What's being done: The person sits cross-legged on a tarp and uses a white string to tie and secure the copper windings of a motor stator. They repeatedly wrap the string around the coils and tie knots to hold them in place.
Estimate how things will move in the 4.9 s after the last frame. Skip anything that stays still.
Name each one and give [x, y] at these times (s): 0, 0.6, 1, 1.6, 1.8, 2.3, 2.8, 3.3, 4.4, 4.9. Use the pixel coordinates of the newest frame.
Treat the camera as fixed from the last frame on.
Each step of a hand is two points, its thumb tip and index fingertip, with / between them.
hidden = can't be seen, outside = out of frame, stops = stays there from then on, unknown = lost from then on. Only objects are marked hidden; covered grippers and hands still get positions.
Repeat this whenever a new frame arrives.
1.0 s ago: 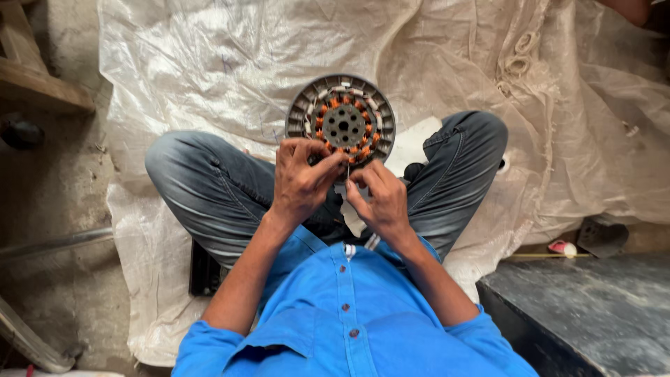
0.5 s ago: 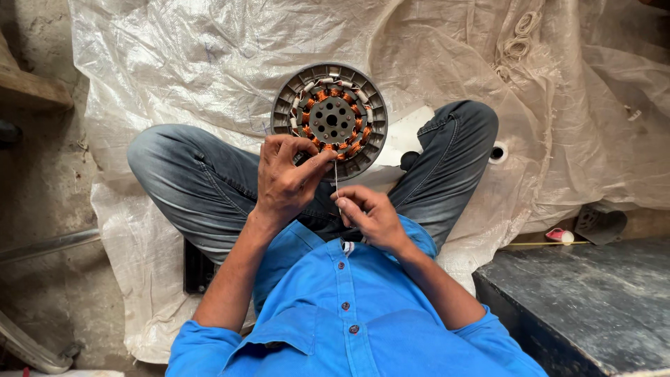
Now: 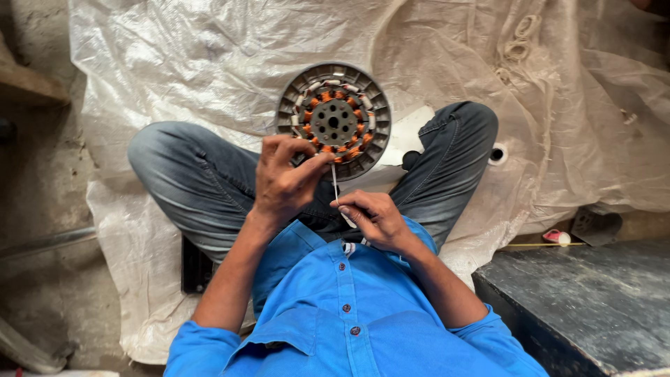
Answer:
white string: [336, 192] [331, 191] [364, 213] [428, 182] [434, 182] [367, 224] [376, 208] [364, 173] [348, 194] [343, 179]
left hand: [327, 168]/[329, 156] [327, 168]/[329, 155] [352, 206]/[359, 194] [356, 210]/[360, 201] [361, 213]/[364, 203] [352, 211]/[355, 196] [356, 235]/[363, 226] [325, 194]/[319, 186] [344, 209]/[342, 208] [338, 185]/[336, 187]
right hand: [342, 211]/[334, 204] [336, 211]/[330, 202] [398, 225]/[395, 225] [535, 155]/[542, 151] [551, 155]/[558, 154] [374, 239]/[378, 229] [399, 199]/[405, 194] [416, 178]/[410, 173] [365, 208]/[371, 198] [372, 193]/[375, 187]

